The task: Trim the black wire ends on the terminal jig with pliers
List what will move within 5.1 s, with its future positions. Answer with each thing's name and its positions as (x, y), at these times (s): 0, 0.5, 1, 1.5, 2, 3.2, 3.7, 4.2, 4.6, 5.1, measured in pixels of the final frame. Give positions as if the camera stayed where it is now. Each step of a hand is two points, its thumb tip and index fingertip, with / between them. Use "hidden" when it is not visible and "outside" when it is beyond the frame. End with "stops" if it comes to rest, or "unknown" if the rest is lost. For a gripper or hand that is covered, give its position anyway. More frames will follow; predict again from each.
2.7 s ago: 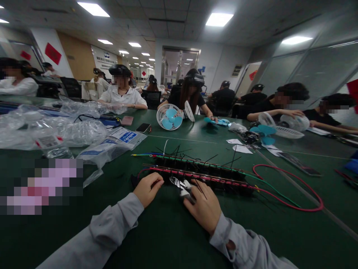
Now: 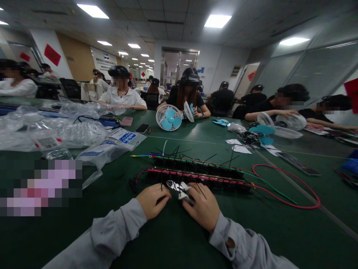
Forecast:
left hand: (167, 197)/(172, 198) (154, 186)/(153, 191) (154, 188)/(157, 194) (155, 189)/(159, 196) (158, 192)/(167, 191) (161, 193)/(162, 189) (160, 194)/(164, 191) (159, 188)/(166, 187) (162, 185)/(167, 184) (163, 190)/(167, 189)

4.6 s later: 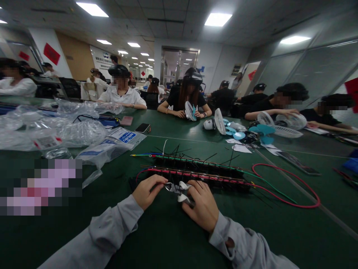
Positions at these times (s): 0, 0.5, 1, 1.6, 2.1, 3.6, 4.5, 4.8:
right hand: (186, 200)/(187, 196) (184, 200)/(185, 195) (185, 200)/(185, 196) (184, 200)/(184, 195) (184, 200)/(184, 195) (182, 200)/(181, 186) (182, 200)/(180, 187) (183, 199)/(184, 188)

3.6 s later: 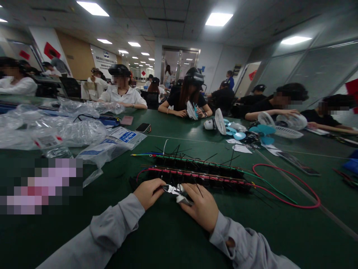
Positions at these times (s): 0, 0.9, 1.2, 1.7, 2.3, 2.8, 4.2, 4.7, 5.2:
right hand: (182, 200)/(181, 186) (183, 200)/(181, 186) (184, 199)/(184, 188) (184, 201)/(184, 196) (185, 202)/(184, 195) (184, 201)/(185, 186) (185, 201)/(187, 192) stops

